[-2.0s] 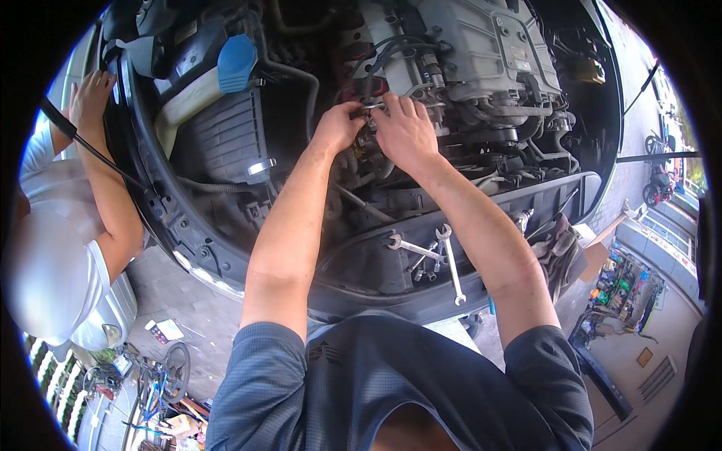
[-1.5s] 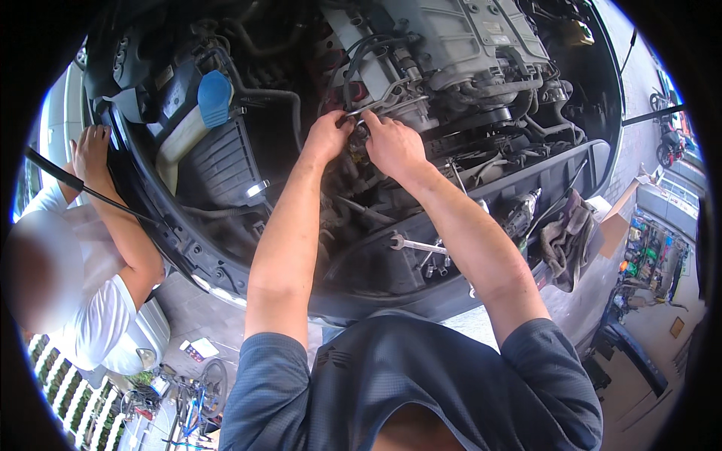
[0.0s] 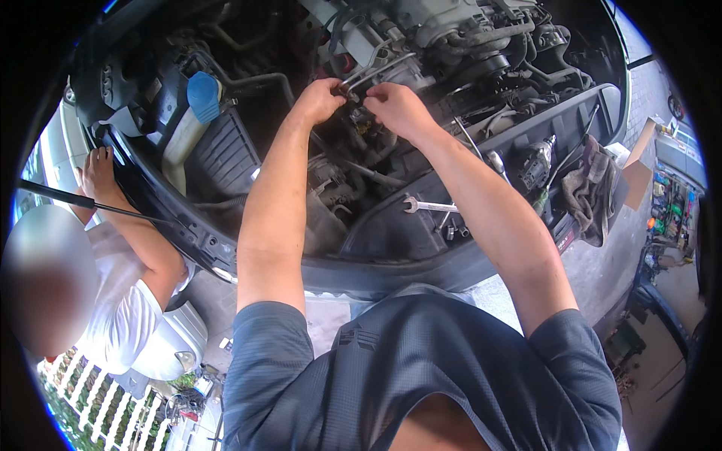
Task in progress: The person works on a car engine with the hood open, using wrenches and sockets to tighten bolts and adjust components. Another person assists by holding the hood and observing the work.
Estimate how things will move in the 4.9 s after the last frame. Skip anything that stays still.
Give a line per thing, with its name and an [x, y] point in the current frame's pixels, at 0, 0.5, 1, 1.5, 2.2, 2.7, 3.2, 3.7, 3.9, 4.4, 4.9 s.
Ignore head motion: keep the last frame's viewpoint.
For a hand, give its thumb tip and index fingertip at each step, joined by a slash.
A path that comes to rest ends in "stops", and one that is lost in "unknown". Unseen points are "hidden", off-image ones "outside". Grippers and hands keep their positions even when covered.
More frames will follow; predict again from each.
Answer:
right hand: [369, 103]/[369, 95] [359, 83]/[361, 89] [357, 77]/[366, 81] [364, 72]/[367, 83] [369, 73]/[366, 85] [368, 74]/[367, 86] [368, 73]/[365, 86] [369, 75]/[365, 86] [366, 74]/[363, 86] [359, 80]/[363, 87] [360, 84]/[362, 91]

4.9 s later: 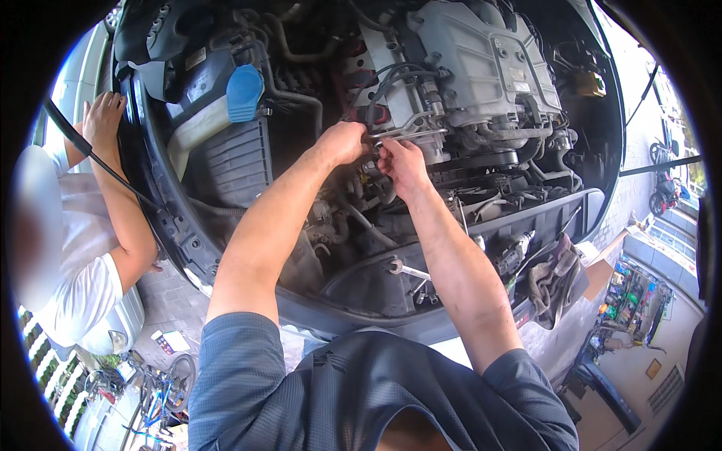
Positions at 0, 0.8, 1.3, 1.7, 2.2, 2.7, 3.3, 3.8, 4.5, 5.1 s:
left hand: [361, 149]/[363, 137] [365, 150]/[370, 142] [365, 149]/[368, 144] [370, 148]/[367, 144] [370, 149]/[364, 146] [372, 146]/[366, 143] [376, 147]/[365, 148] [365, 151]/[366, 147] [367, 150]/[371, 149] [355, 149]/[361, 144]
right hand: [385, 139]/[384, 145] [387, 138]/[385, 143] [387, 138]/[388, 142] [390, 139]/[390, 145] [388, 141]/[390, 147] [386, 141]/[388, 148] [387, 142]/[390, 149] [389, 141]/[391, 146] [390, 140]/[393, 146] [385, 178]/[377, 178]

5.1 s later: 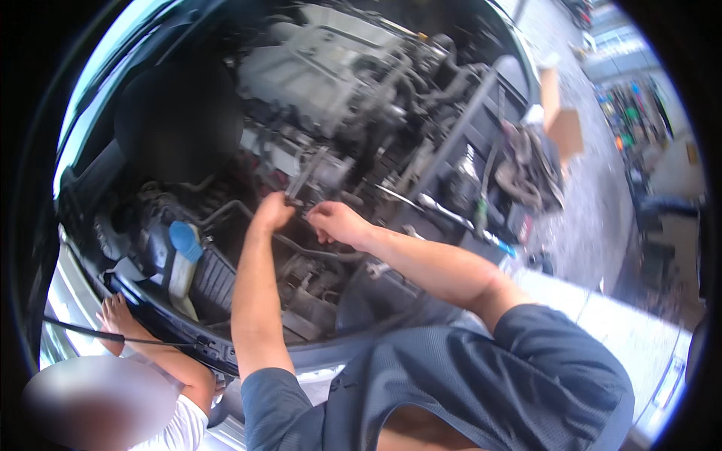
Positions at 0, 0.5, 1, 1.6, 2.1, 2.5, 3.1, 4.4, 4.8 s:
large silver double open-end wrench: hidden [432, 253] [425, 238] [343, 349] [338, 316] [329, 300] [322, 294] [330, 245] [330, 224]
silver combination wrench: [385, 267] [385, 267] [385, 267] [387, 257] [395, 258] [358, 254] [318, 211] [324, 220] [334, 215]
left hand: [290, 209]/[292, 202] [289, 203]/[271, 192] [399, 307]/[391, 294] [337, 334]/[347, 328] [334, 306]/[342, 300] [324, 291]/[330, 281] [319, 283]/[324, 280] [312, 231]/[322, 228] [314, 210]/[327, 204]
right hand: [311, 218]/[308, 221] [454, 297]/[456, 285] [429, 245]/[432, 237] [402, 258]/[397, 248] [415, 259]/[411, 249] [363, 260]/[357, 258] [321, 219]/[320, 223] [312, 216]/[323, 219] [329, 231]/[329, 233]

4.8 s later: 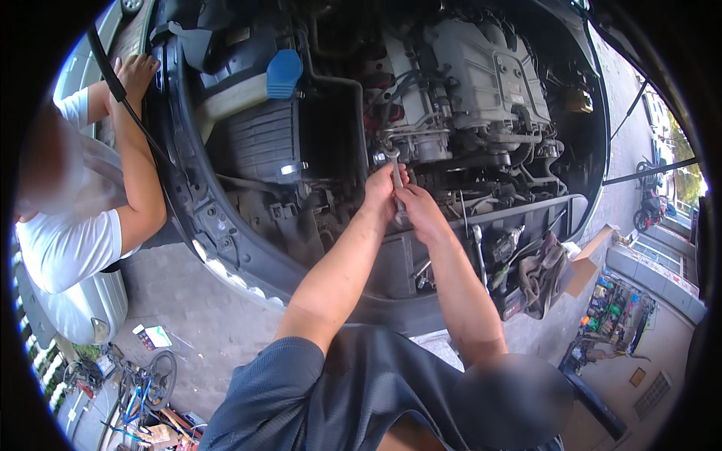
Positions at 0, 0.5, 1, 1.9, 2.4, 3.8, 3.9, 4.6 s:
large silver double open-end wrench: [398, 184] [420, 176] [410, 176] [413, 121] [430, 122] [404, 118] [403, 118] [430, 160]
left hand: [390, 162]/[404, 168] [391, 160]/[399, 165] [387, 159]/[398, 166] [392, 153]/[398, 157] [386, 149]/[394, 157] [383, 141]/[395, 154] [384, 141]/[396, 155] [381, 141]/[396, 168]
right hand: [396, 188]/[390, 190] [430, 188]/[424, 194] [421, 187]/[415, 190] [399, 138]/[396, 148] [407, 136]/[400, 139] [385, 141]/[387, 147] [386, 140]/[389, 147] [429, 174]/[432, 175]

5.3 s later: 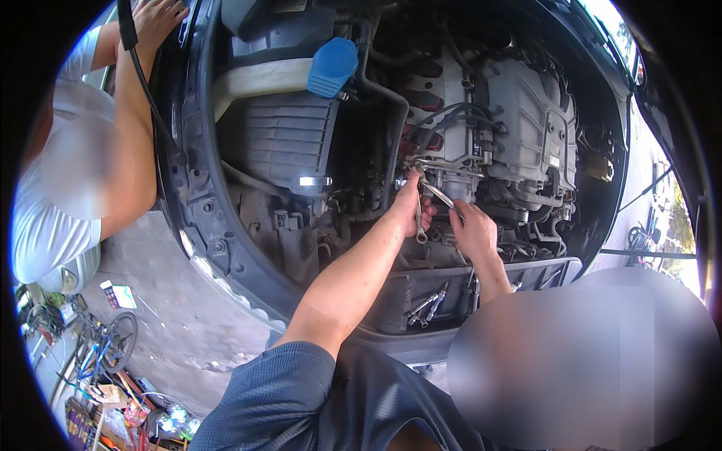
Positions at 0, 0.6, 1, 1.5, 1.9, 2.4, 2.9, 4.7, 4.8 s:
large silver double open-end wrench: [447, 201] [439, 202] [441, 204] [435, 205] [426, 205] [455, 210] [445, 204] stops
left hand: [413, 168]/[424, 202] [415, 168]/[430, 199] [416, 171]/[433, 199] [421, 193]/[438, 201] [411, 193]/[430, 205] [417, 192]/[437, 205] [418, 193]/[439, 204] [408, 204]/[424, 209] [410, 203]/[423, 207]
right hand: [453, 212]/[456, 205] [444, 211]/[449, 207] [446, 213]/[444, 214] [438, 215]/[438, 205] [429, 220]/[433, 208] [463, 223]/[457, 223] [452, 207]/[452, 221] [438, 207]/[417, 208] [439, 208]/[419, 209]

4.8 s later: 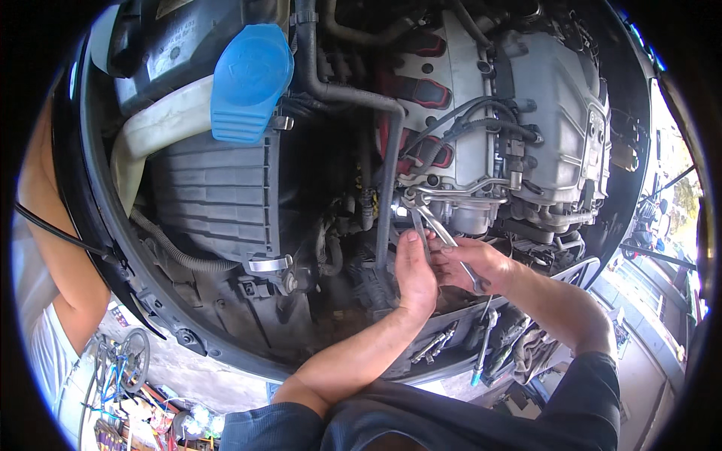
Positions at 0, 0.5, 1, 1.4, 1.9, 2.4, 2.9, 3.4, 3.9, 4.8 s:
large silver double open-end wrench: [448, 240] [442, 244] [438, 249] [460, 260] [458, 237] [454, 222] [453, 225] [454, 224] [500, 269] [417, 323]
silver combination wrench: [422, 239] [423, 235] [419, 232] [419, 226] [418, 232] [419, 230] [419, 226] [419, 222] [417, 237] [412, 323]
left hand: [409, 235]/[426, 235] [420, 237]/[433, 232] [418, 235]/[432, 230] [421, 226]/[432, 231] [417, 223]/[429, 224] [418, 225]/[432, 225] [420, 229]/[435, 231] [420, 226]/[434, 227] [418, 237]/[428, 243] [406, 331]/[406, 320]
right hand: [447, 249]/[421, 244] [440, 250]/[428, 253] [434, 251]/[420, 246] [455, 274]/[445, 274] [464, 251]/[467, 237] [459, 228]/[469, 230] [464, 225]/[459, 242] [464, 227]/[459, 243] [505, 277]/[496, 287] [397, 399]/[397, 389]

